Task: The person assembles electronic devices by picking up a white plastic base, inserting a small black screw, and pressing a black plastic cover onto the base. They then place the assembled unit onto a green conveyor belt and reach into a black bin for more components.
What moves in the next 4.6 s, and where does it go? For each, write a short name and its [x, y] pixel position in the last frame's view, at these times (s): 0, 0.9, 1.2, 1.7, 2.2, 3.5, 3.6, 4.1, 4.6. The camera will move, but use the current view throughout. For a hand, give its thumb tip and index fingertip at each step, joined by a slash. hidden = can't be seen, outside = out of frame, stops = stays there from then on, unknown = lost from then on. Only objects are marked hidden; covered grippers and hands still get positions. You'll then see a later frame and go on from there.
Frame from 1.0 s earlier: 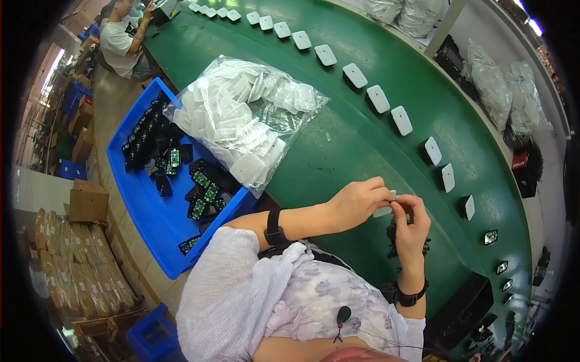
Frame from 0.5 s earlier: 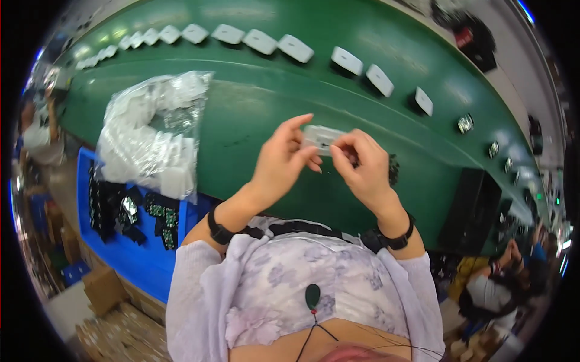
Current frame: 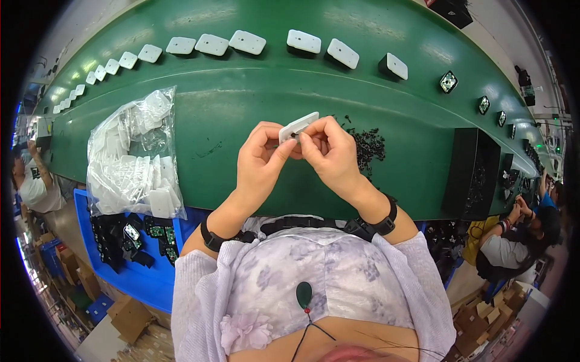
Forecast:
white plastic base: [299, 128] [321, 135] [271, 126] [273, 121] [275, 126] hidden hidden [288, 117] [394, 79]
black plastic cover with circuit board: [448, 82] [448, 82] [451, 78] [431, 120] [293, 117] [275, 130] [277, 129] [287, 101] [394, 67]
small black screw: [295, 135] [311, 133] [266, 123] [271, 118] hidden hidden hidden hidden hidden
left hand: [291, 139]/[291, 135] [298, 132]/[306, 126] [258, 104]/[262, 107] [272, 137]/[265, 105] [252, 141]/[251, 113] [254, 147]/[267, 124] [265, 149]/[272, 123] [281, 128]/[285, 122] [279, 129]/[278, 108]
right hand: [303, 137]/[309, 137] [319, 146]/[325, 138] [440, 62]/[463, 66] [428, 121]/[439, 111] [303, 123]/[300, 105] [287, 139]/[277, 127] [286, 136]/[278, 123] [288, 113]/[285, 90] [398, 77]/[399, 58]

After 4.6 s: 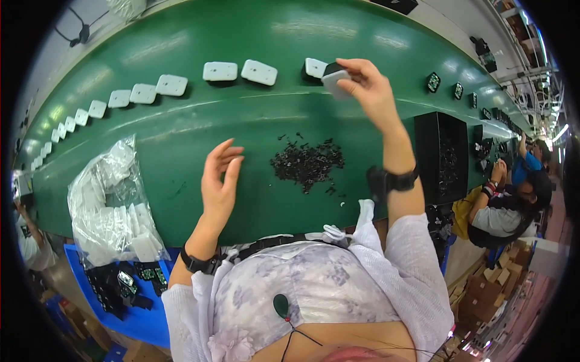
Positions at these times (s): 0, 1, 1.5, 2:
white plastic base: [338, 84] [344, 67] stops
pile of small black screws: [307, 163] [319, 160] stops
left hand: [234, 160]/[229, 139] [299, 149]/[286, 122] [260, 143]/[261, 123] [269, 130]/[267, 111]
right hand: [341, 82]/[339, 62] [336, 148]/[337, 129] [455, 127]/[459, 120] [436, 126]/[441, 123]

